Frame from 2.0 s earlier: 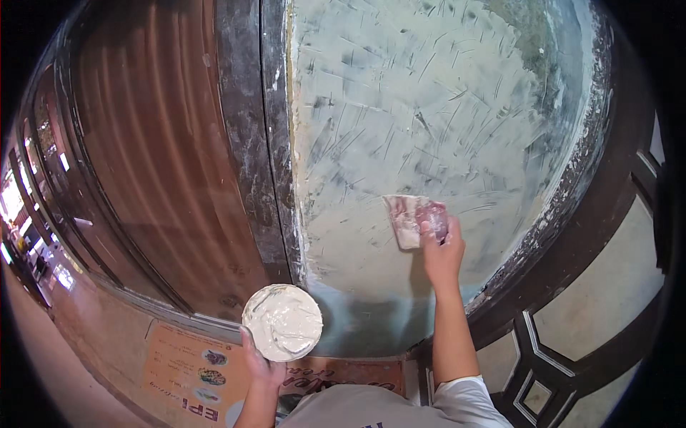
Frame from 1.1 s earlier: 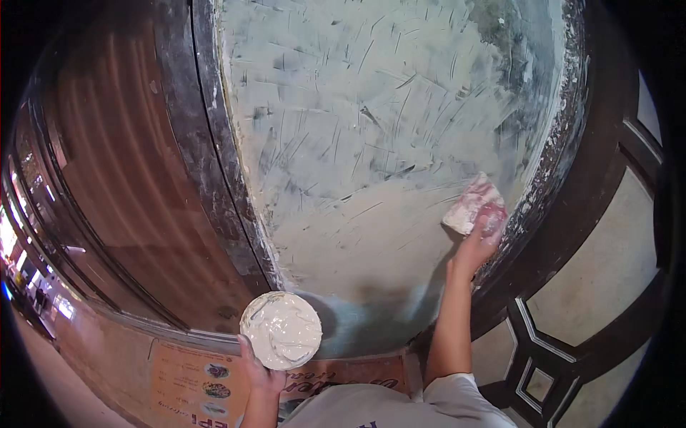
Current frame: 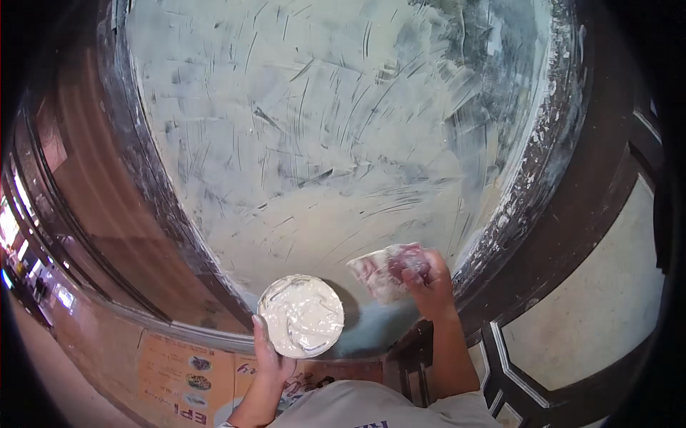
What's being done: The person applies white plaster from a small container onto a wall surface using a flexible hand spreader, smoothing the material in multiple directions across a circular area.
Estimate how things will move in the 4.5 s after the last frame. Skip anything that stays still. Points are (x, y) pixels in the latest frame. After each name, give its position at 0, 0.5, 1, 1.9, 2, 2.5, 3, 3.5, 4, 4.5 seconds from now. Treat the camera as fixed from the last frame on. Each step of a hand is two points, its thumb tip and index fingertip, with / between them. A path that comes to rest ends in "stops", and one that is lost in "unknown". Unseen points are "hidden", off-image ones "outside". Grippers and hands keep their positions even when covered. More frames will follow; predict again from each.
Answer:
round tub of white plaster: (300, 316) (313, 318) (297, 315) (270, 321) (274, 321) (292, 323) (307, 315) (278, 322) (235, 326) (203, 321)
red plastic hand spreader: (389, 270) (360, 290) (357, 290) (427, 240) (394, 240) (461, 232) (440, 243) (330, 293) (278, 300) (276, 261)
left hand: (252, 315)/(281, 299) (267, 321)/(293, 302) (249, 318)/(276, 301) (226, 314)/(254, 298) (229, 314)/(257, 299) (246, 318)/(276, 301) (260, 314)/(288, 297) (232, 329)/(259, 309) (193, 333)/(216, 313) (169, 326)/(189, 309)
right hand: (405, 271)/(408, 256) (373, 278)/(367, 260) (373, 285)/(374, 269) (439, 249)/(440, 243) (420, 249)/(423, 242) (457, 247)/(462, 243) (457, 253)/(462, 241) (341, 279)/(337, 268) (288, 294)/(292, 280) (287, 267)/(298, 260)

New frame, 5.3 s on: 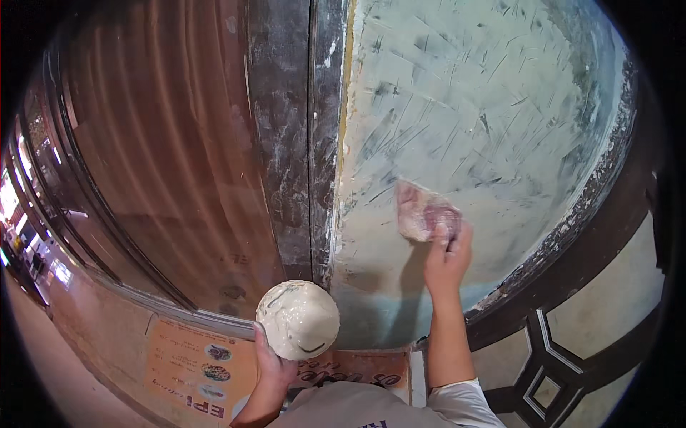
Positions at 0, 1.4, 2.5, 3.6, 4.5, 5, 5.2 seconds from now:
round tub of white plaster: (298, 320) (310, 318) (298, 290) (303, 303) (309, 330) stops
red plastic hand spreader: (426, 214) (432, 232) (368, 275) (364, 282) (381, 256) (385, 236) (367, 252)
left hand: (252, 323)/(276, 305) (264, 315)/(291, 299) (249, 297)/(274, 274) (258, 306)/(286, 288) (266, 329)/(295, 315) (267, 324)/(294, 310) (264, 325)/(289, 309)
right hand: (433, 227)/(436, 223) (453, 240)/(461, 228) (387, 263)/(383, 247) (384, 282)/(385, 269) (402, 261)/(400, 256) (403, 250)/(402, 243) (395, 252)/(396, 246)

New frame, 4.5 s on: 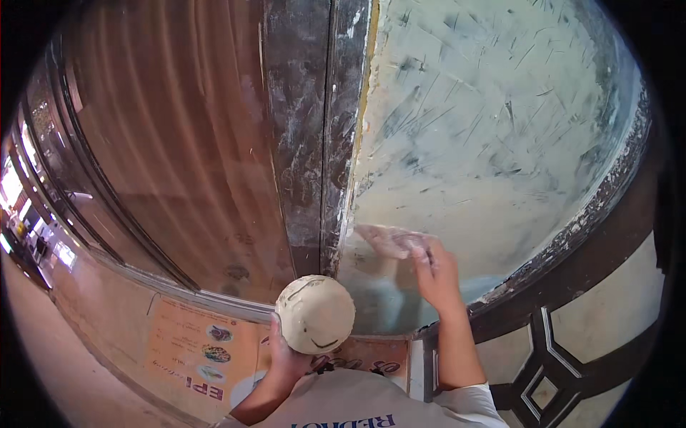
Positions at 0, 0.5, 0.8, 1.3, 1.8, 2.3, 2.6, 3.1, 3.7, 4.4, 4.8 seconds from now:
round tub of white plaster: (315, 315) (316, 310) (313, 310) (316, 307) (317, 304) (337, 304) (344, 306) (380, 303) (418, 281) (429, 294) (420, 298)
red plastic hand spreader: (394, 242) (400, 221) (381, 237) (472, 184) (430, 226) (432, 237) (495, 225) (531, 238) (505, 268) (503, 268) (489, 263)
left hand: (270, 313)/(300, 298) (271, 308)/(300, 293) (268, 309)/(295, 292) (270, 304)/(298, 289) (273, 301)/(302, 285) (292, 298)/(319, 284) (301, 301)/(327, 287) (340, 297)/(364, 280) (382, 285)/(396, 260) (396, 310)/(402, 277) (383, 310)/(391, 280)
right hand: (416, 249)/(414, 244) (418, 237)/(418, 230) (410, 239)/(411, 233) (471, 208)/(467, 199) (466, 232)/(467, 221) (465, 243)/(468, 231) (500, 244)/(509, 231) (541, 253)/(542, 247) (524, 264)/(520, 257) (517, 259)/(511, 250) (502, 259)/(496, 246)

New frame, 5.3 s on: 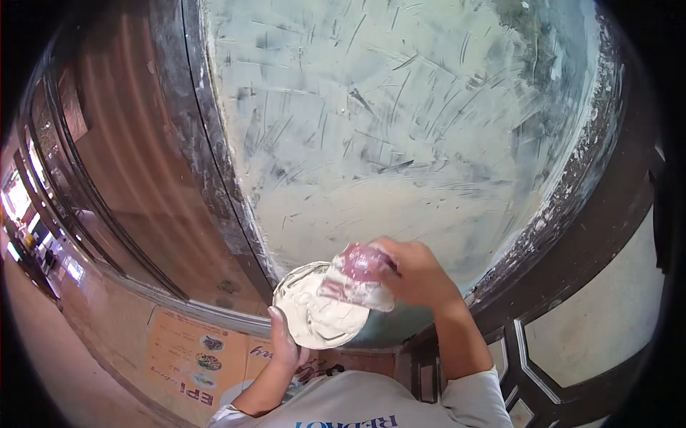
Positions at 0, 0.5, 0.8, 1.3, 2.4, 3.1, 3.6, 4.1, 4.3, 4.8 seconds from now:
round tub of white plaster: (319, 306) (289, 297) (260, 281) (273, 291) (294, 295) (300, 298) (299, 298) (304, 298) (301, 296) (295, 291)
red plastic hand spreader: (358, 276) (356, 267) (338, 290) (332, 275) (312, 285) (304, 277) (292, 285) (314, 278) (301, 292) (308, 283)
left hand: (268, 306)/(297, 284) (241, 306)/(266, 282) (225, 312)/(240, 280) (247, 334)/(249, 290) (254, 303)/(271, 285) (260, 299)/(285, 286) (260, 300)/(282, 287) (259, 301)/(284, 287) (260, 299)/(285, 285) (259, 303)/(279, 289)
right hand: (379, 263)/(376, 250) (378, 260)/(376, 244) (360, 275)/(354, 259) (352, 274)/(358, 250) (338, 297)/(321, 276) (319, 294)/(305, 269) (312, 295)/(301, 273) (330, 280)/(330, 265) (323, 297)/(321, 286) (319, 293)/(324, 282)

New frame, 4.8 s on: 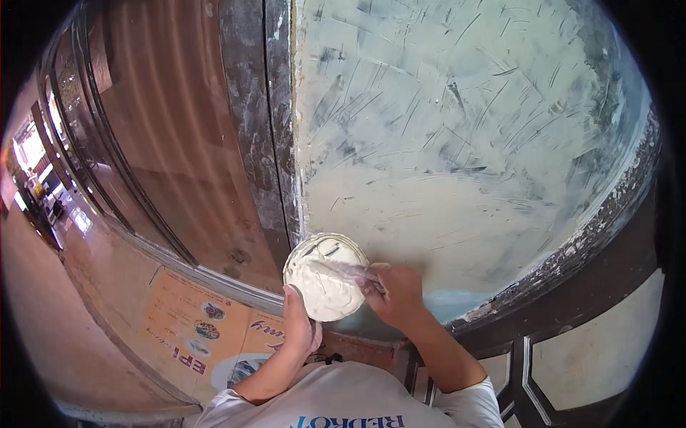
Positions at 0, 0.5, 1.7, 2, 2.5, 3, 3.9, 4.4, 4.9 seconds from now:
red plastic hand spreader: (347, 272) (352, 273) (339, 272) (357, 259) (352, 259) (361, 252) (338, 274) (368, 250) (356, 260)
right hand: (357, 283)/(365, 273) (361, 283)/(365, 272) (358, 283)/(364, 274) (372, 274)/(378, 264) (366, 273)/(375, 270) (372, 265)/(380, 263) (356, 284)/(362, 280) (376, 260)/(385, 254) (369, 268)/(377, 259)

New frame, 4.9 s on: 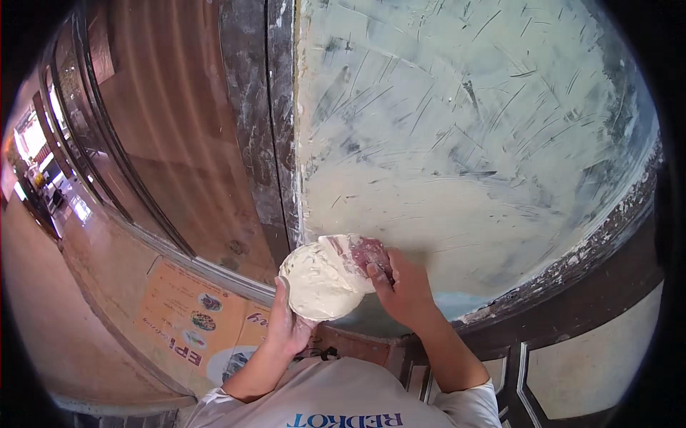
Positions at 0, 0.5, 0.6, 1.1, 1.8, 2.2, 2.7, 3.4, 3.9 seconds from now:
round tub of white plaster: (322, 281) (315, 286) (316, 286) (307, 285) (314, 283) (311, 291) (317, 291) (314, 286) (311, 283)
red plastic hand spreader: (356, 260) (349, 278) (354, 275) (359, 288) (330, 289) (355, 285) (339, 282) (381, 259) (389, 263)
left hand: (277, 276)/(310, 266) (270, 282)/(303, 269) (269, 281)/(303, 270) (263, 281)/(295, 268) (270, 284)/(301, 271) (266, 291)/(295, 277) (272, 286)/(302, 273) unknown
right hand: (369, 269)/(378, 260) (360, 291)/(366, 274) (368, 287)/(375, 273) (363, 305)/(368, 294) (343, 304)/(340, 290) (358, 298)/(356, 284) (355, 290)/(353, 272) (389, 277)/(388, 263) (395, 274)/(391, 263)

